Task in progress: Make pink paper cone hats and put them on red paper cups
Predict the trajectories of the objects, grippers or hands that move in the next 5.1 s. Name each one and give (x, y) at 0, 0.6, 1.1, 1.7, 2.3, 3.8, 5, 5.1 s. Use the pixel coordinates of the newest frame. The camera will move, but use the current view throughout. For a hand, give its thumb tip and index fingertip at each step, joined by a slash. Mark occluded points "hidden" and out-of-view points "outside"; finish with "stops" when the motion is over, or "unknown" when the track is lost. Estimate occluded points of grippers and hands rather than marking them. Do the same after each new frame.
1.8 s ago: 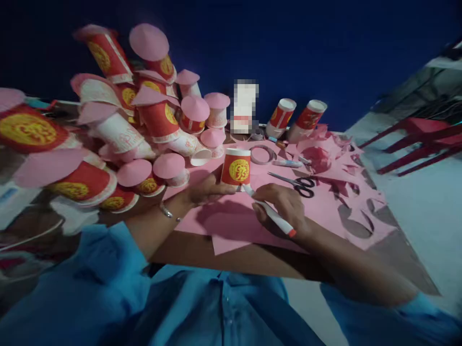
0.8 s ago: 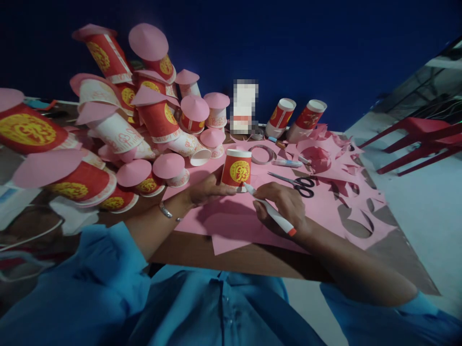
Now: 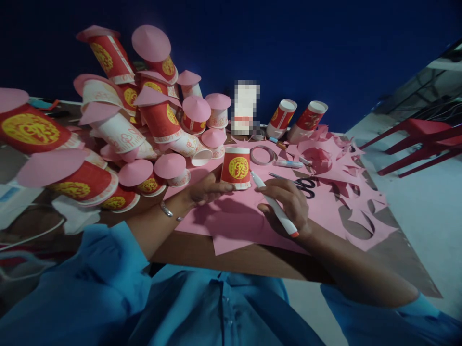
white marker with red end: (275, 205) (264, 206) (272, 212) stops
right hand: (258, 205)/(259, 191) (251, 207)/(250, 192) (255, 204)/(254, 200) (254, 202)/(252, 201) (257, 204)/(255, 203) (257, 201)/(254, 204) (255, 204)/(255, 196) (256, 203)/(256, 200)

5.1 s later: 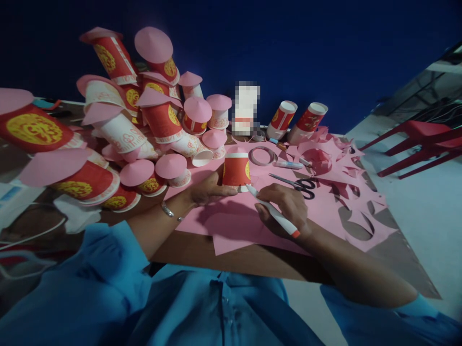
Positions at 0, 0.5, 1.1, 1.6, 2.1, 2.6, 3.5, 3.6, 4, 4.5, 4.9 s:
right hand: (257, 204)/(257, 200) (256, 201)/(254, 201) (259, 204)/(256, 210) (257, 203)/(254, 205) (255, 203)/(253, 205) (257, 200)/(255, 203) (258, 207)/(259, 200) (259, 205)/(261, 194) (253, 202)/(254, 192) (259, 205)/(259, 204) (257, 202)/(255, 202)

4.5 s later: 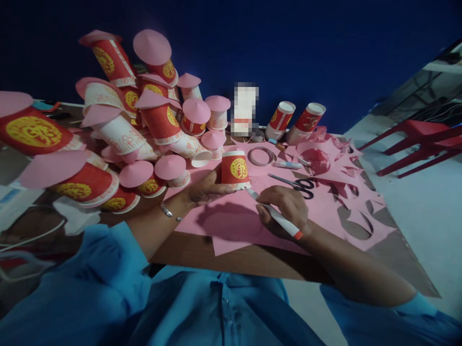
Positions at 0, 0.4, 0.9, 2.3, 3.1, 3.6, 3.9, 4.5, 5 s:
red paper cup with gold emblem: (235, 170) (236, 172) (237, 173) (237, 176) (235, 170) (239, 177) (239, 176) (240, 179) (234, 167)
white marker with red end: (274, 214) (271, 213) (273, 216) (272, 212) (274, 179) (268, 174) (266, 176) stops
left hand: (239, 190)/(247, 170) (236, 195)/(245, 170) (236, 194)/(245, 171) (235, 198)/(245, 166) (233, 191)/(244, 166) (235, 202)/(245, 166) (239, 197)/(245, 166) (240, 201)/(247, 171) (234, 188)/(239, 165)
right hand: (258, 205)/(258, 204) (255, 202)/(254, 202) (257, 204)/(255, 208) (258, 199)/(255, 202) (254, 188)/(258, 170) (244, 201)/(256, 164) (245, 201)/(258, 161) (244, 201)/(256, 162) (251, 186)/(257, 167)

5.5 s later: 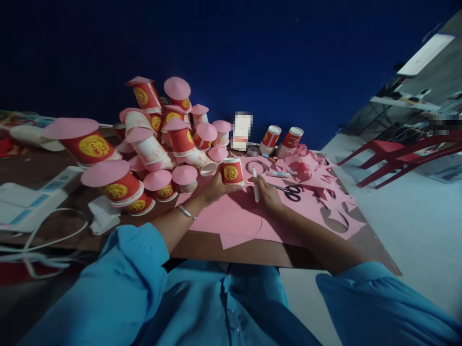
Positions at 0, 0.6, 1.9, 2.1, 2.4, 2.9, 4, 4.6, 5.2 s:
red paper cup with gold emblem: (232, 172) (232, 170) (240, 178) (240, 177) (237, 173) (238, 176) (231, 168) (235, 172) (234, 171)
white marker with red end: (256, 185) (262, 175) (277, 175) (278, 174) (276, 180) (268, 202) (268, 170) (268, 200) (269, 191)
left hand: (244, 186)/(234, 166) (239, 182)/(234, 162) (240, 195)/(244, 172) (240, 195)/(243, 174) (239, 189)/(243, 174) (241, 191)/(242, 169) (237, 180)/(236, 162) (239, 188)/(237, 165) (239, 188)/(236, 165)
right hand: (251, 189)/(247, 181) (253, 177)/(253, 169) (269, 172)/(264, 163) (272, 169)/(264, 163) (266, 176)/(265, 174) (254, 196)/(252, 196) (259, 163)/(259, 172) (252, 196)/(252, 198) (252, 186)/(254, 187)

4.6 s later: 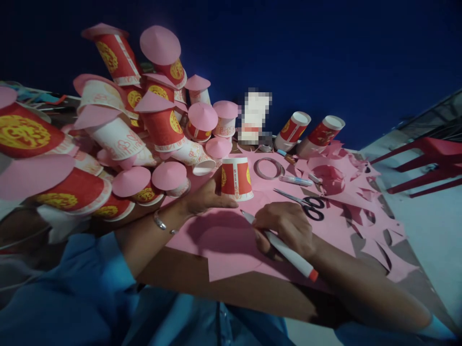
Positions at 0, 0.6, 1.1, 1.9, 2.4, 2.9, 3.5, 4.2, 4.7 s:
white marker with red end: (280, 246) (284, 226) (279, 228) (279, 229) (283, 228) (277, 227) (278, 226) (267, 205) (267, 208)
left hand: (239, 207)/(241, 168) (239, 206)/(240, 168) (238, 207)/(243, 167) (240, 206)/(243, 167) (236, 201)/(241, 167) (236, 204)/(243, 178) (235, 200)/(243, 167) (237, 210)/(243, 170) (238, 206)/(249, 172)
right hand: (255, 232)/(254, 235) (258, 211)/(260, 214) (255, 212)/(255, 215) (254, 213)/(256, 218) (257, 212)/(258, 216) (256, 208)/(255, 214) (256, 215)/(256, 210) (248, 203)/(249, 191) (251, 200)/(248, 196)

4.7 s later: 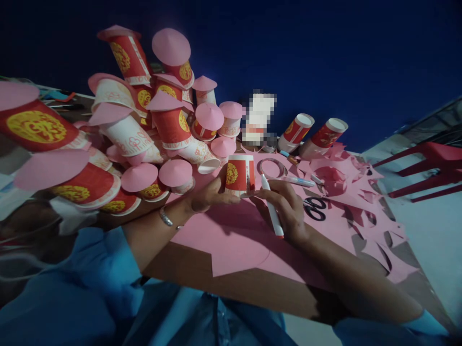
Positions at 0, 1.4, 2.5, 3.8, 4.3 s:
white marker with red end: (271, 206) (274, 227) (276, 230) (273, 232) (271, 229)
left hand: (243, 202)/(254, 171) (245, 202)/(247, 165) (249, 208)/(247, 166) (249, 204)/(242, 156) (249, 205)/(242, 154)
right hand: (255, 197)/(253, 193) (257, 211)/(256, 215) (258, 214)/(256, 220) stops

